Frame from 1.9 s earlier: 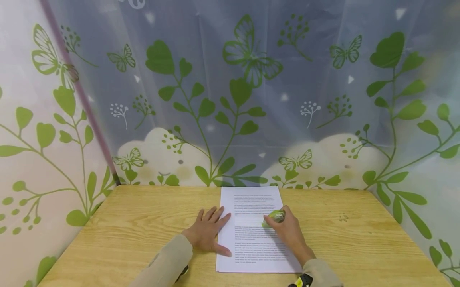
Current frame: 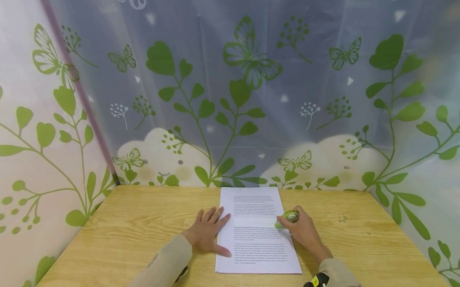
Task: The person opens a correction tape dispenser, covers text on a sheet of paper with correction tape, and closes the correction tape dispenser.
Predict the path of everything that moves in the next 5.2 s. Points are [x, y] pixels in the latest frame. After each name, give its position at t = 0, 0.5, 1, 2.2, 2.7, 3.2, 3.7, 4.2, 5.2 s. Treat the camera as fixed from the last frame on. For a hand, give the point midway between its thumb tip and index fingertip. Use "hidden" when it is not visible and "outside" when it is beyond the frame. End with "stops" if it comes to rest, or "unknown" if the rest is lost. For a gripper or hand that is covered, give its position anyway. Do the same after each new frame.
green correction tape dispenser: [289, 218] [292, 217] [293, 217] [295, 217] [294, 217] [300, 217] [258, 215] [248, 218] [248, 219]
right hand: [281, 214] [284, 214] [286, 214] [285, 213] [285, 213] [291, 209] [253, 208] [244, 212] [243, 213]

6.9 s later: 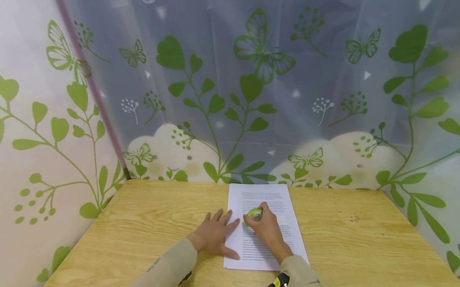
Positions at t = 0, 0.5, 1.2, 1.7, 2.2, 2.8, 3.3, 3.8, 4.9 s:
green correction tape dispenser: [254, 215] [256, 215] [261, 216] [265, 216] [268, 216] [273, 216] [278, 217] [282, 217] [291, 218]
right hand: [250, 210] [252, 211] [256, 211] [260, 212] [263, 212] [268, 212] [272, 213] [276, 214] [284, 214]

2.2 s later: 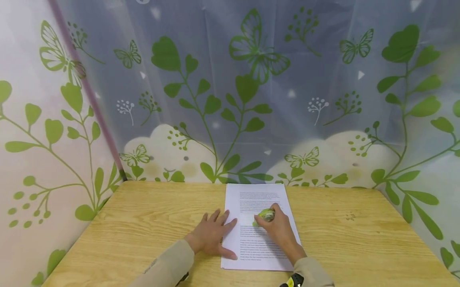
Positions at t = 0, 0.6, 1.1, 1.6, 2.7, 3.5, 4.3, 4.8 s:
green correction tape dispenser: [265, 216] [270, 216] [274, 217] [279, 217] [287, 217] [293, 217] [300, 217] [302, 218]
right hand: [260, 212] [264, 212] [269, 213] [273, 213] [281, 213] [285, 213] [292, 214] [294, 214]

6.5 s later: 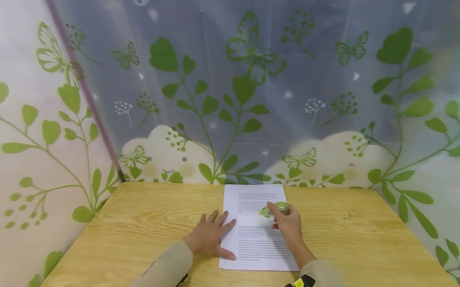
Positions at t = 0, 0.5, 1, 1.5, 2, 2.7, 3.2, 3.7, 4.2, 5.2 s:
green correction tape dispenser: [277, 210] [252, 216] [253, 217] [252, 217] [253, 218] [258, 218] [261, 218] [266, 218] [271, 218] [278, 219]
right hand: [271, 201] [247, 209] [247, 211] [246, 212] [247, 213] [252, 213] [256, 213] [260, 214] [264, 214] [271, 215]

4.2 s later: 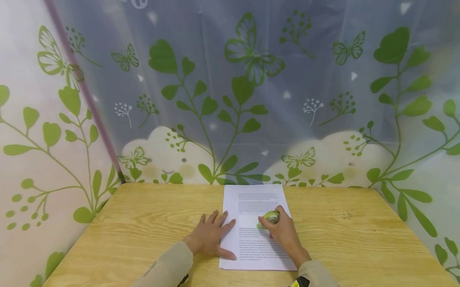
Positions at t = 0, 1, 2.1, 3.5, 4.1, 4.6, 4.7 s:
green correction tape dispenser: [270, 218] [277, 218] [286, 218] [298, 219] [301, 219] [304, 219] [307, 219]
right hand: [264, 214] [270, 215] [279, 215] [289, 215] [292, 215] [296, 213] [299, 210]

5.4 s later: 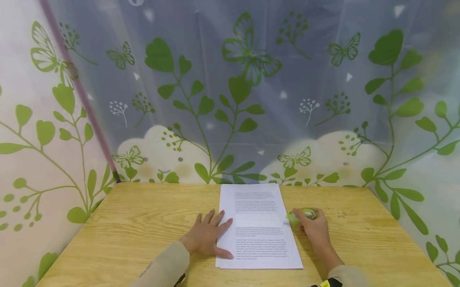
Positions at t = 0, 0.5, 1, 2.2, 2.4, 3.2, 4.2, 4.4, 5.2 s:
green correction tape dispenser: [303, 214] [260, 216] [251, 219] [251, 219] [253, 219] [259, 219] [267, 219] [269, 219] [274, 219]
right hand: [296, 204] [254, 208] [245, 212] [245, 214] [247, 214] [253, 215] [260, 215] [262, 215] [266, 216]

